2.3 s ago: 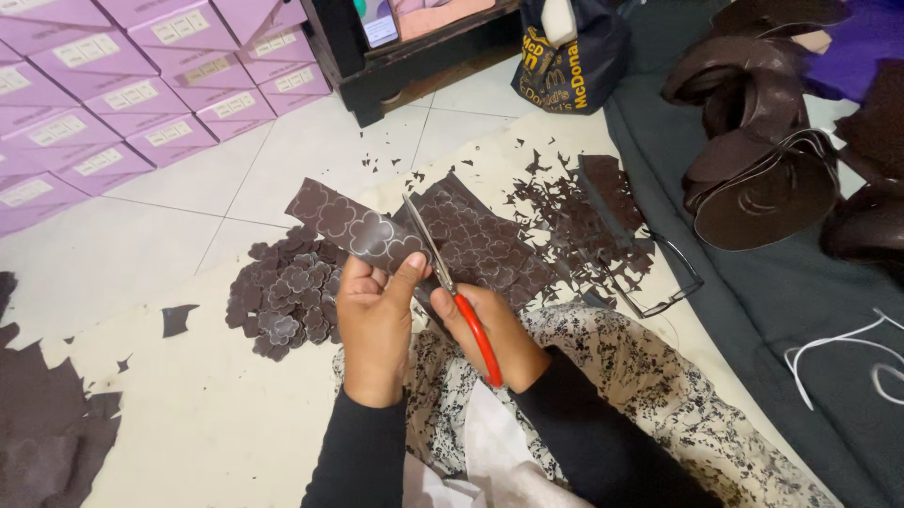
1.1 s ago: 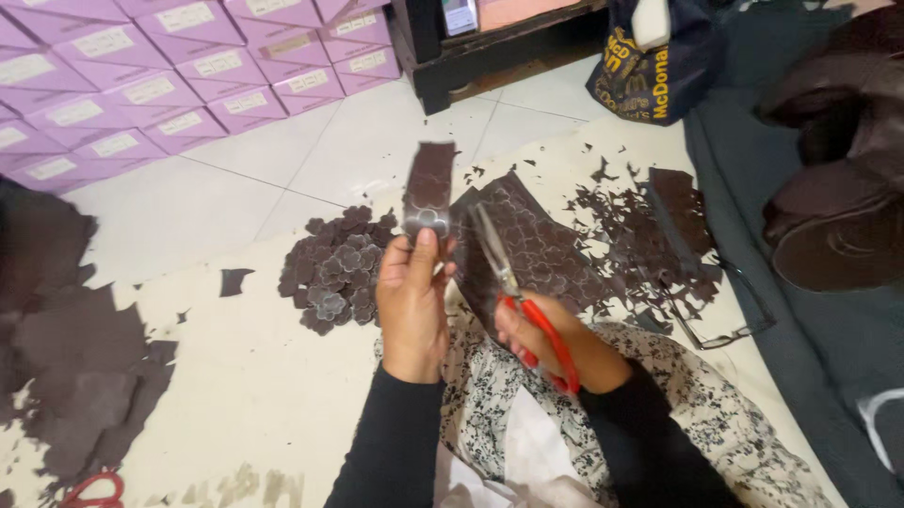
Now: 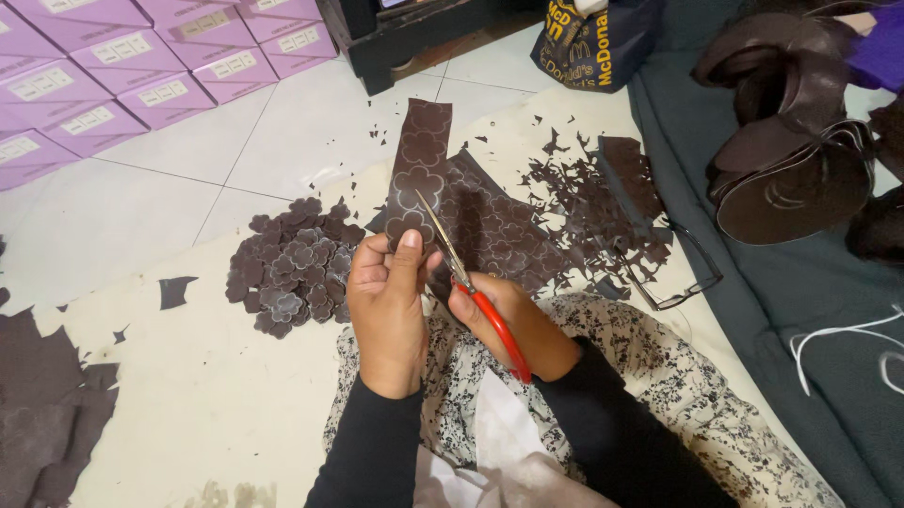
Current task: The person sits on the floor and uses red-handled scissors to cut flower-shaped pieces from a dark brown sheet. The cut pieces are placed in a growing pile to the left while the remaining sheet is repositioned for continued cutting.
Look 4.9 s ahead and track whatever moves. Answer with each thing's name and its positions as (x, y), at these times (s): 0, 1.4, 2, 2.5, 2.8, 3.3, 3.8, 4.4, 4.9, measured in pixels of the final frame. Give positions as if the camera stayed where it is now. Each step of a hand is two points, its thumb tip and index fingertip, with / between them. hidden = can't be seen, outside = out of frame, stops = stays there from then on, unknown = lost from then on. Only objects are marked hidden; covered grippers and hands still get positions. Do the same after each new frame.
brown strip with flower outlines: (420, 172) (418, 202) (441, 212) (431, 217) (445, 191) (445, 190) (428, 190) stops
left hand: (408, 237)/(409, 240) (401, 242)/(415, 237) (409, 244)/(424, 241) (411, 244)/(410, 242) (424, 247)/(424, 241) (440, 261)/(437, 251) (438, 259)/(434, 260) (426, 251)/(432, 248) (427, 250)/(433, 248)
right hand: (451, 297)/(461, 306) (449, 313)/(463, 324) (452, 312)/(469, 324) (453, 313)/(471, 325) (463, 303)/(474, 322) (464, 306)/(464, 314) (462, 305)/(471, 319) (453, 305)/(467, 310) (454, 318)/(471, 319)

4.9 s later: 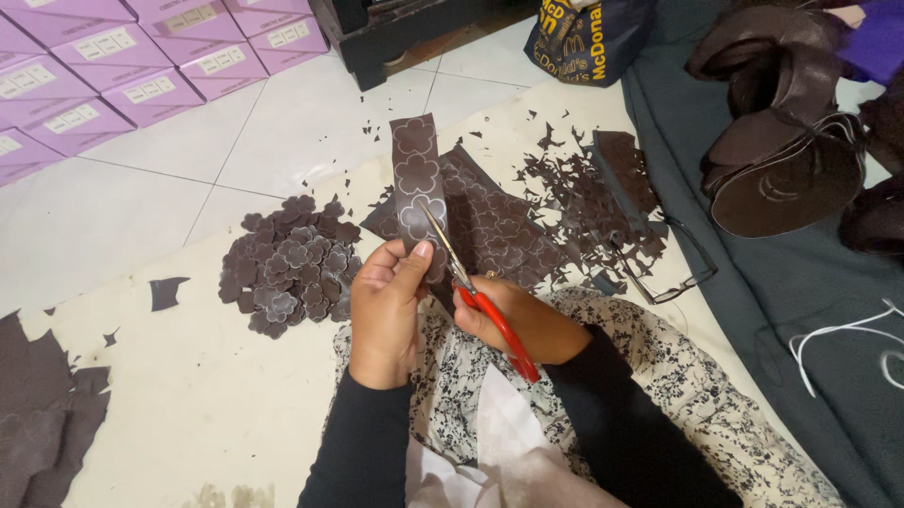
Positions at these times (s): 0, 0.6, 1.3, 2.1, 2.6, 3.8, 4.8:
brown strip with flower outlines: (420, 185) (412, 178) (398, 177) (411, 199) (441, 192) (436, 217) (451, 216)
left hand: (424, 247)/(430, 245) (417, 246)/(422, 246) (408, 246)/(413, 247) (405, 251)/(412, 248) (419, 237)/(424, 237) (406, 245)/(410, 245) (414, 247)/(423, 244)

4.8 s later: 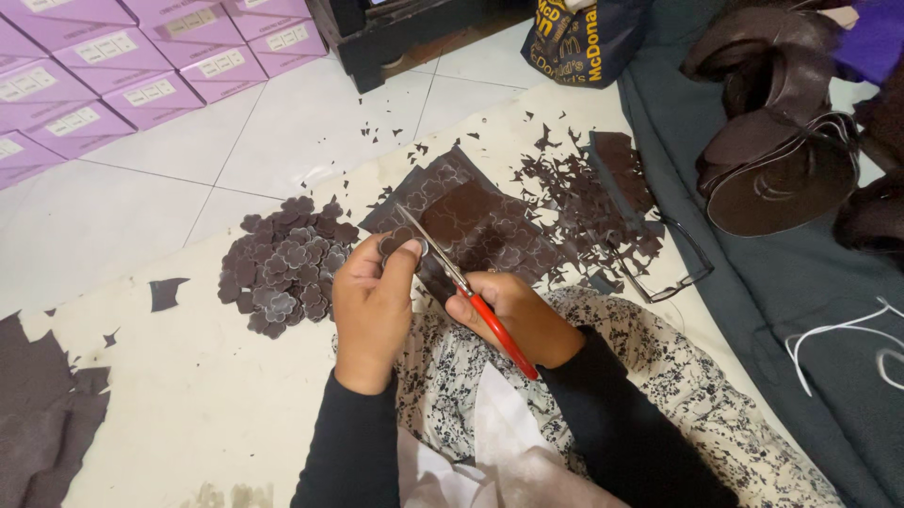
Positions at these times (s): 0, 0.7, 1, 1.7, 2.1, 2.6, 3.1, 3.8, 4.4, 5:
red-handled scissors: (468, 292) (455, 296) (457, 295) (457, 292) (459, 280) (457, 222) (460, 238) (464, 243) (539, 269) (577, 219)
brown strip with flower outlines: (448, 216) (465, 220) (451, 230) (469, 235) (465, 219) (461, 151) (480, 181) (491, 182) (442, 185) (516, 232)
brown flower-shaped cutout: hidden (398, 247) (399, 245) (402, 239) (398, 222) (387, 162) (405, 189) (414, 208) (392, 209) (320, 242)
left hand: (411, 246)/(421, 243) (407, 246)/(418, 245) (408, 246)/(416, 217) (409, 237)/(417, 242) (405, 218)/(413, 210) (396, 159)/(401, 156) (415, 184)/(428, 188) (421, 211)/(421, 201) (393, 210)/(387, 221) (346, 208)/(324, 224)
right hand: (446, 302)/(464, 322) (437, 318)/(448, 319) (444, 306)/(445, 330) (442, 300)/(452, 323) (449, 290)/(462, 317) (444, 224)/(461, 263) (447, 241)/(465, 279) (481, 223)/(471, 286) (521, 279)/(547, 315) (532, 227)/(537, 220)

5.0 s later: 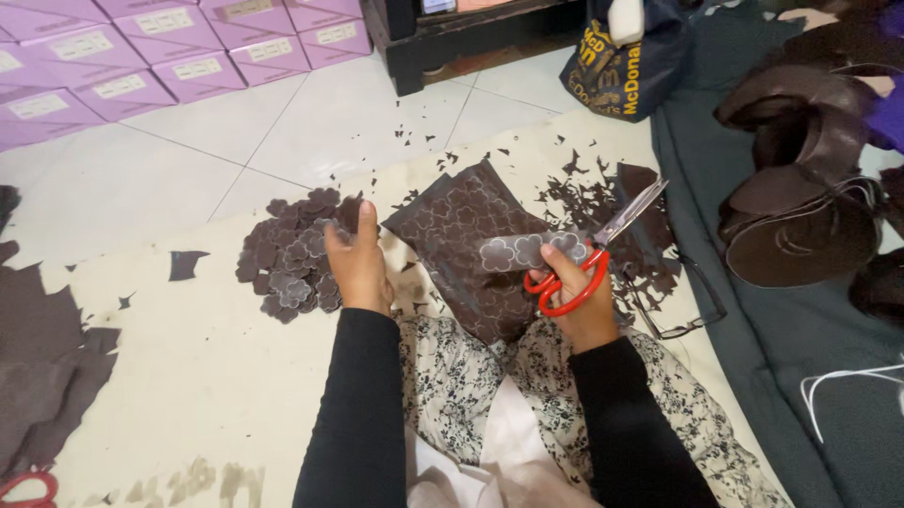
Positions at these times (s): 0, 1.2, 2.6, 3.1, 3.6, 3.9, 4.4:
red-handled scissors: (596, 247) (528, 255) (499, 283) (500, 284) (497, 281) (505, 279) (500, 272)
brown strip with flower outlines: (534, 251) (404, 219) (387, 207) (395, 187) (401, 189) (404, 207) (414, 218)
left hand: (372, 205)/(346, 218) (449, 220)/(456, 223) (446, 221)/(446, 217) (443, 221)/(439, 211) (452, 226)/(445, 210) (458, 224)/(451, 218) (465, 220)/(463, 219)
right hand: (551, 249)/(557, 242) (487, 272)/(505, 274) (482, 282)/(489, 309) (481, 289)/(501, 313) (481, 290)/(490, 314) (489, 277)/(492, 306) (478, 269)/(481, 297)

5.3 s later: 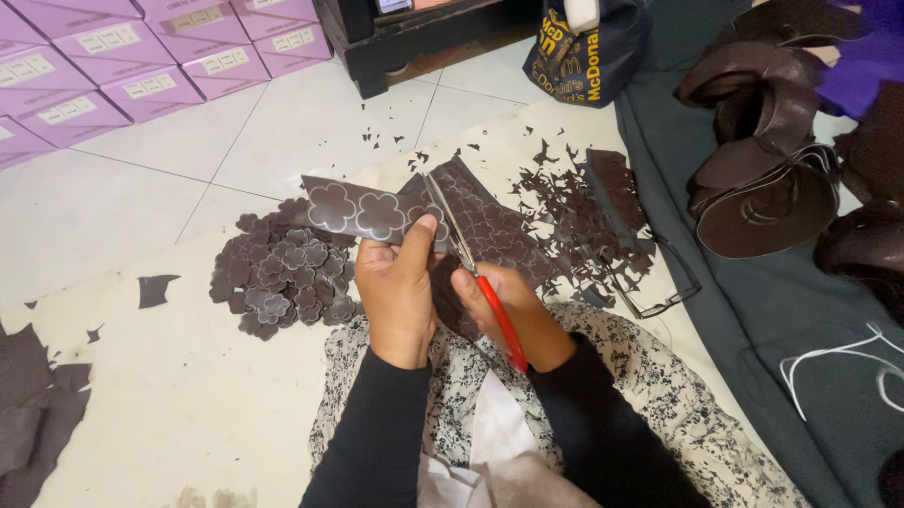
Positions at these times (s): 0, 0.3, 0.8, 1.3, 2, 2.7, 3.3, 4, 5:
brown strip with flower outlines: (374, 213) (370, 200) (395, 173) (396, 174) (392, 170) (408, 172) (413, 179) (409, 178) (424, 187)
left hand: (425, 219)/(416, 215) (421, 220)/(412, 215) (422, 222)/(421, 210) (424, 221)/(423, 206) (424, 220)/(423, 199) (426, 229)/(423, 194) (420, 237)/(419, 191) (426, 227)/(431, 201) (429, 235)/(433, 205)
right hand: (455, 274)/(470, 304) (462, 277)/(490, 308) (469, 273)/(474, 298) (447, 288)/(451, 304) (449, 280)/(458, 309) (456, 292)/(452, 304) (455, 298)/(461, 318) (455, 289)/(468, 308) (459, 294)/(473, 314)

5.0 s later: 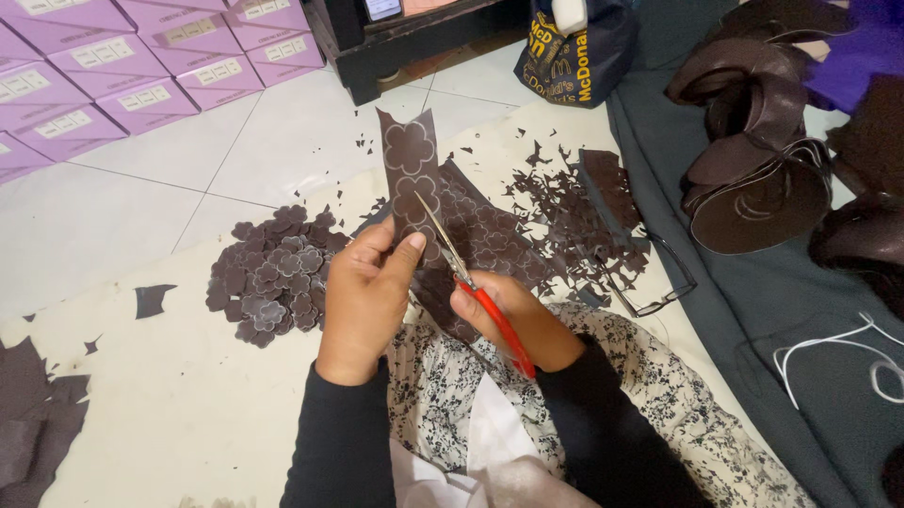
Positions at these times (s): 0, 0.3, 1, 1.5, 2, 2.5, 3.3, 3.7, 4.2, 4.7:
brown strip with flower outlines: (414, 190) (417, 190) (448, 180) (443, 200) (445, 205) (454, 206) (462, 213) stops
left hand: (420, 238)/(424, 208) (413, 240)/(412, 205) (425, 232)/(432, 229) (402, 227)/(413, 221) (408, 232)/(417, 224) (415, 231)/(427, 220) (420, 231)/(431, 221) (419, 236)/(431, 228) (418, 236)/(423, 244) (422, 236)/(434, 243)

